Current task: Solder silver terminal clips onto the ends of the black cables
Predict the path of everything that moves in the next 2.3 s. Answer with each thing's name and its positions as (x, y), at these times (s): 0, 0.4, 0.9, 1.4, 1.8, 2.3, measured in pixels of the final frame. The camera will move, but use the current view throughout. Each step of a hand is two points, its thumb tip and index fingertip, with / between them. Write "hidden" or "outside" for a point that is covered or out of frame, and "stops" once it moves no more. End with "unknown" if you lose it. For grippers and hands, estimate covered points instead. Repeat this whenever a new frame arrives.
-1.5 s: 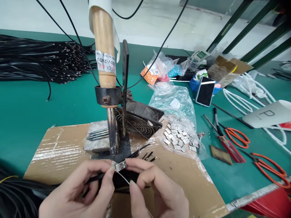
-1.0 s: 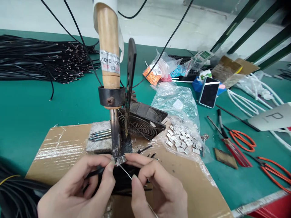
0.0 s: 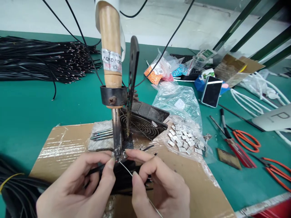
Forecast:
left hand: (108, 160)/(108, 161) (110, 161)/(107, 162) (108, 164)/(108, 164) (107, 163)/(107, 163) (117, 157)/(110, 160) (109, 162)/(109, 163)
right hand: (134, 177)/(133, 185) (132, 176)/(133, 186) (136, 172)/(132, 185) (135, 173)/(133, 186) (132, 174)/(131, 188) (132, 171)/(132, 186)

